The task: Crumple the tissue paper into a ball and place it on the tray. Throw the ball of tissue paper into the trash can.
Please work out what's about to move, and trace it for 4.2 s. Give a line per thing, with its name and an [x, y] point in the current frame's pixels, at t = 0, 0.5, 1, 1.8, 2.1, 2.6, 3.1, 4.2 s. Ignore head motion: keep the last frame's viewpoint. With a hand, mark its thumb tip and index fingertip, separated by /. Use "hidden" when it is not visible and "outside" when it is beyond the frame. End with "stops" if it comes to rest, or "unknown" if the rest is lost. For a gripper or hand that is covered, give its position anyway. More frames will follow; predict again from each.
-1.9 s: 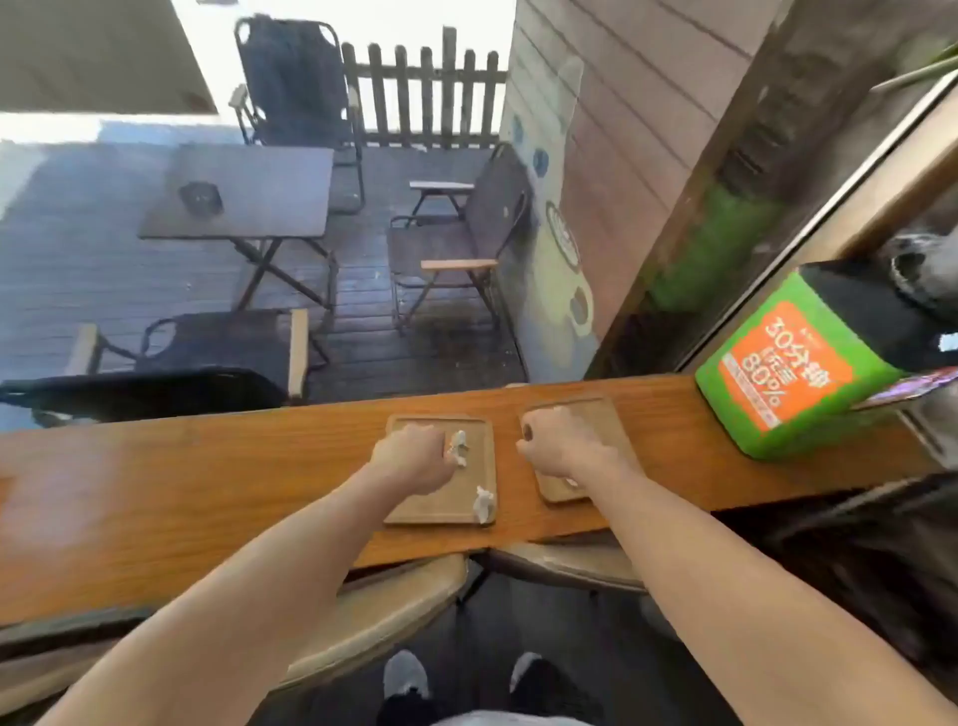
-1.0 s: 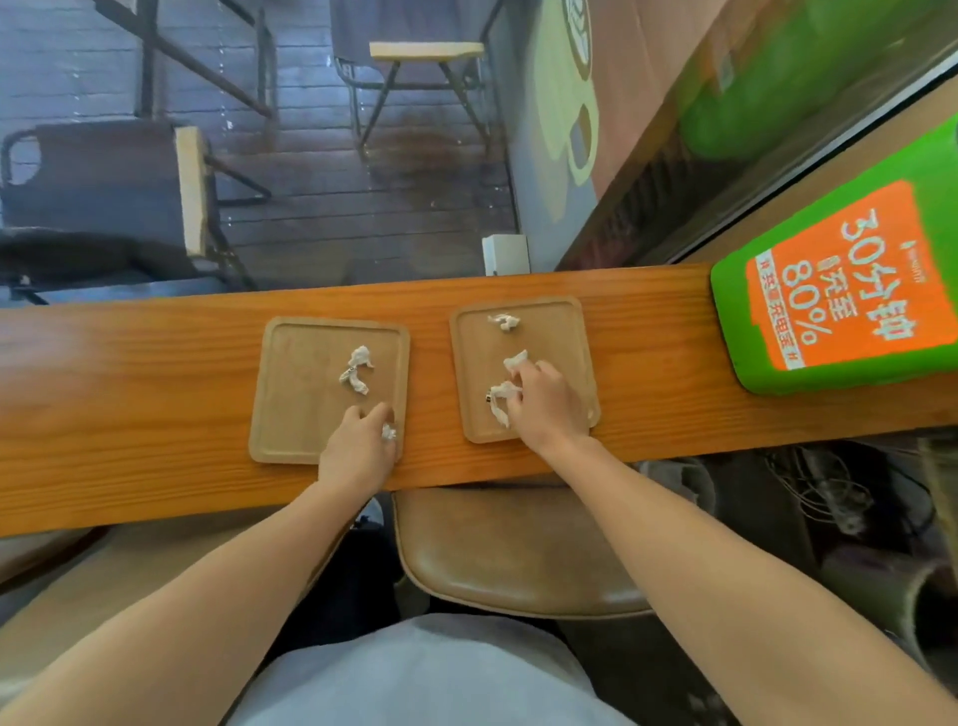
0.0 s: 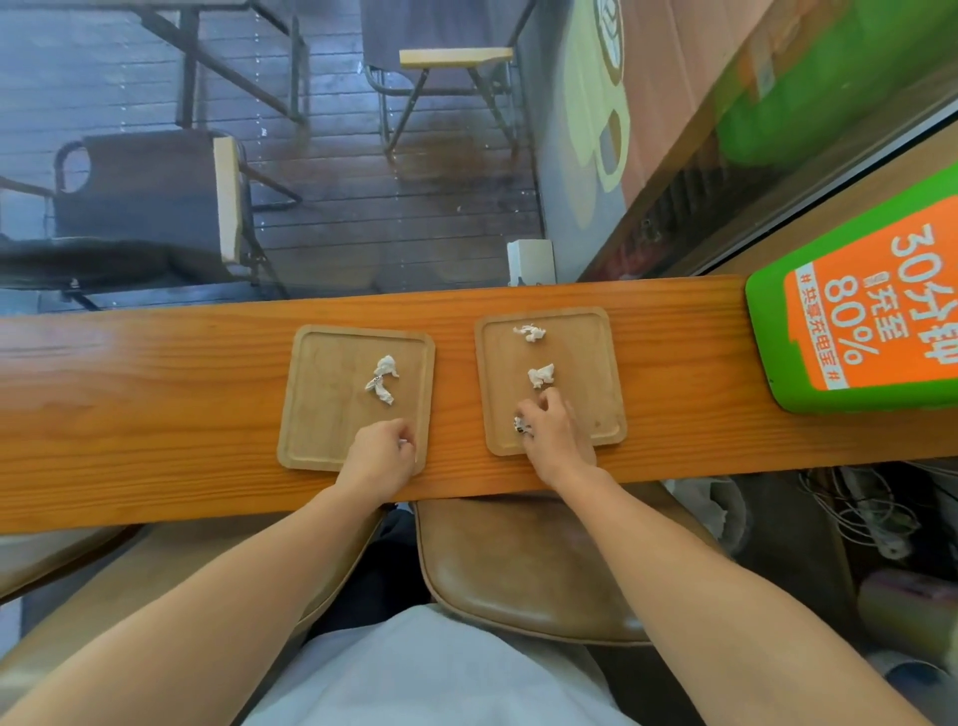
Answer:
crumpled white tissue: [522, 427] [544, 400] hidden hidden hidden hidden hidden hidden
left hand: [399, 442]/[411, 455] [386, 423]/[389, 415] [387, 389]/[378, 379] [378, 396]/[385, 398] [372, 405]/[384, 389] [403, 355]/[381, 345] [394, 370]/[386, 365] [435, 393]/[421, 404]
right hand: [532, 433]/[524, 418] [557, 408]/[542, 410] [533, 392]/[532, 373] [529, 390]/[532, 409] [538, 364]/[534, 369] [529, 327]/[533, 305] [513, 373]/[521, 377] [563, 434]/[570, 455]

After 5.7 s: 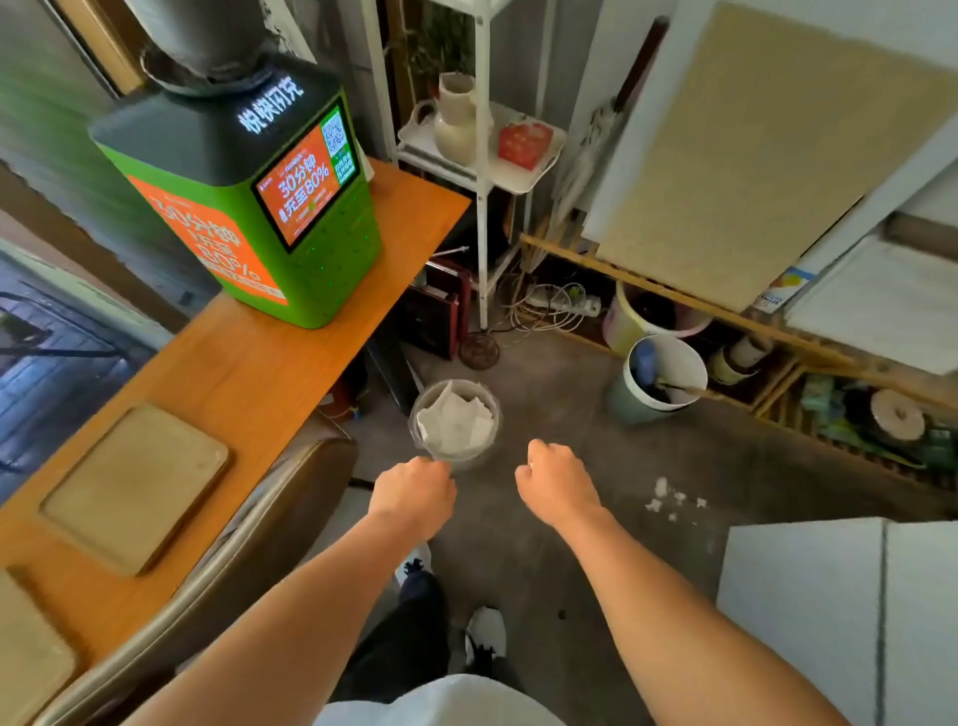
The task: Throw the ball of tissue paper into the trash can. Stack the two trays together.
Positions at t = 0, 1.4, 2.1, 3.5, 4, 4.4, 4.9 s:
left hand: [451, 475]/[440, 483] [449, 410]/[440, 397] [441, 384]/[439, 374] [74, 535]/[71, 536] [44, 577]/[50, 582] [83, 561]/[72, 576] [107, 532]/[102, 579]
right hand: [531, 464]/[535, 468] [473, 399]/[474, 407] [482, 371]/[483, 381] [141, 435]/[164, 438] [145, 447]/[160, 444] [192, 451]/[213, 431] [179, 448]/[228, 440]

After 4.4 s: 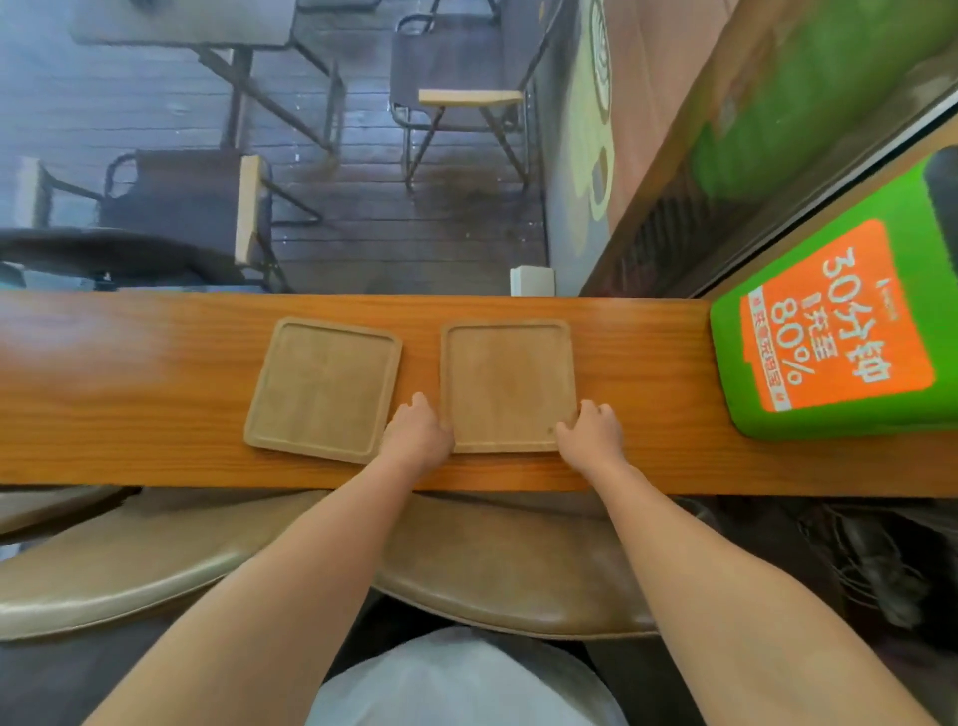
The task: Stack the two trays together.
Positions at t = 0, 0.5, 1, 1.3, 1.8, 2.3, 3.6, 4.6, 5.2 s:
square wooden tray: [509, 385] [500, 394] [476, 399] [391, 384] [349, 386] [355, 403] [354, 381] [351, 384] [354, 389]
left hand: [443, 420]/[425, 409] [466, 410]/[427, 418] [397, 377]/[408, 404] [294, 358]/[308, 390] [256, 365]/[268, 395] [265, 379]/[270, 411] [264, 364]/[261, 396] [261, 369]/[258, 377] [258, 385]/[259, 403]
right hand: [560, 419]/[580, 411] [553, 399]/[573, 419] [536, 387]/[529, 426] [431, 379]/[423, 411] [377, 375]/[383, 409] [385, 399]/[396, 437] [381, 391]/[398, 408] [380, 401]/[392, 408] [393, 415]/[393, 412]

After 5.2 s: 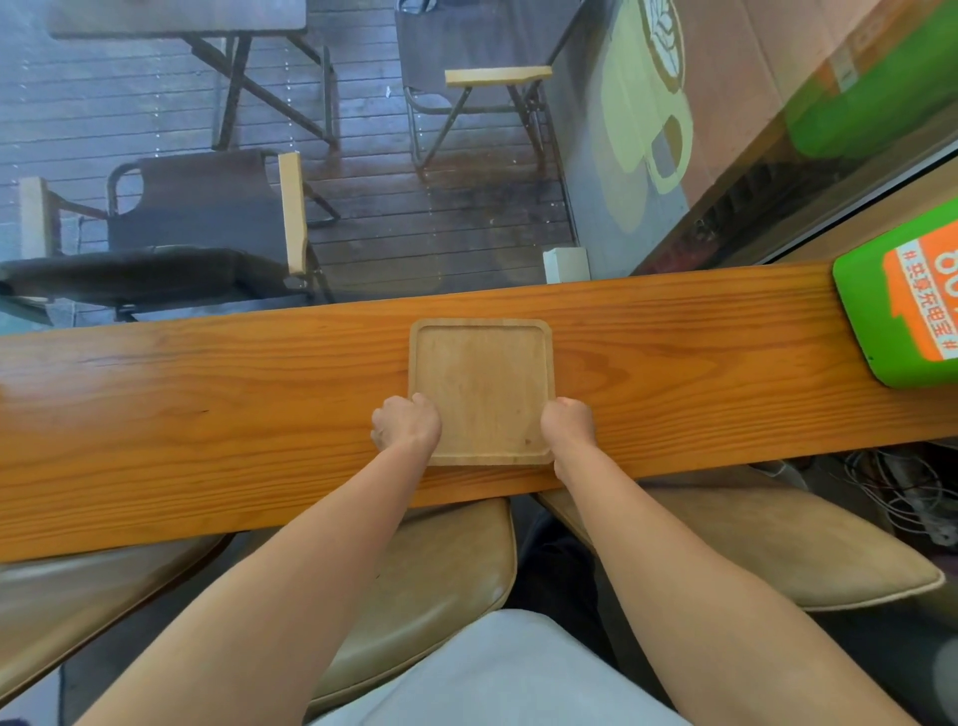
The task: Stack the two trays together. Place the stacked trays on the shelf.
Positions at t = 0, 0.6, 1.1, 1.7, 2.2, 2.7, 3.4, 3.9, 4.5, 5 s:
square wooden tray: hidden [475, 444] [650, 365] outside outside outside outside outside outside hidden
square wooden tray: [482, 391] [474, 420] [600, 310] outside outside outside outside outside outside outside
left hand: [410, 398]/[402, 417] [394, 404]/[382, 427] [519, 261]/[494, 287] outside outside outside outside outside outside outside
right hand: [557, 411]/[545, 408] [539, 425]/[544, 428] [676, 355]/[654, 352] outside outside outside outside outside outside outside

